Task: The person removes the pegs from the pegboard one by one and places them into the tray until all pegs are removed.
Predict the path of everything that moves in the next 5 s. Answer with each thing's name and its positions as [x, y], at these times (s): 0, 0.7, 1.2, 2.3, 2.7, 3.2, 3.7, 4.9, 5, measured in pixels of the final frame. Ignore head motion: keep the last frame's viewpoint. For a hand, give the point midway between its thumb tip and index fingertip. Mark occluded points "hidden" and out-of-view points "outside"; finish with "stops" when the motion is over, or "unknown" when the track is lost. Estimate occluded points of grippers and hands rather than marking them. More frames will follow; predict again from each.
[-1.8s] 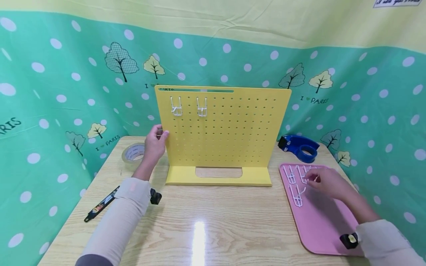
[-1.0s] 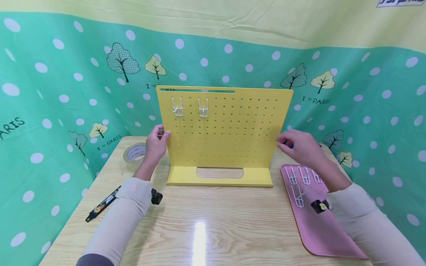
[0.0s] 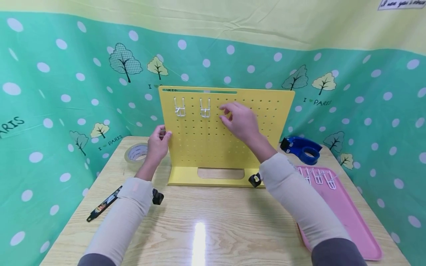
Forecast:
white wire peg hook: [205, 109] [204, 109] [205, 109] [235, 126] [259, 134] [291, 149] [312, 171] [313, 197] [313, 197]
right hand: [218, 112] [200, 109] [201, 109] [233, 126] [257, 135] [291, 151] [313, 173] [312, 198] [312, 198]

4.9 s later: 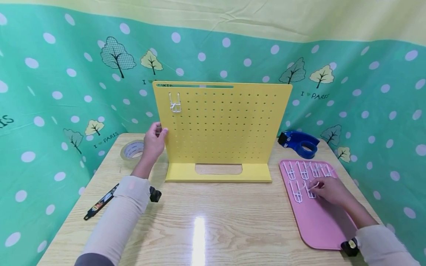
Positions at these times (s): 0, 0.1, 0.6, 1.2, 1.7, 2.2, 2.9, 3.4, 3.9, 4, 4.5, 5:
right hand: [310, 192] [310, 192] [315, 187] [308, 165] [289, 151] [265, 138] [221, 120] [189, 110] [172, 105] [172, 105] stops

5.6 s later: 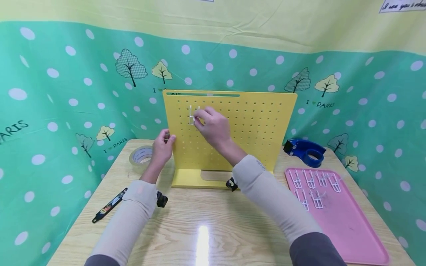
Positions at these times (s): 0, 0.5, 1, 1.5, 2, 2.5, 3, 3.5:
white wire peg hook: [194, 116] [217, 132] [248, 143] [279, 153] [313, 166] [335, 185] [330, 199] [330, 199]
right hand: [191, 116] [216, 132] [248, 144] [279, 154] [315, 168] [336, 187] [329, 200] [330, 199]

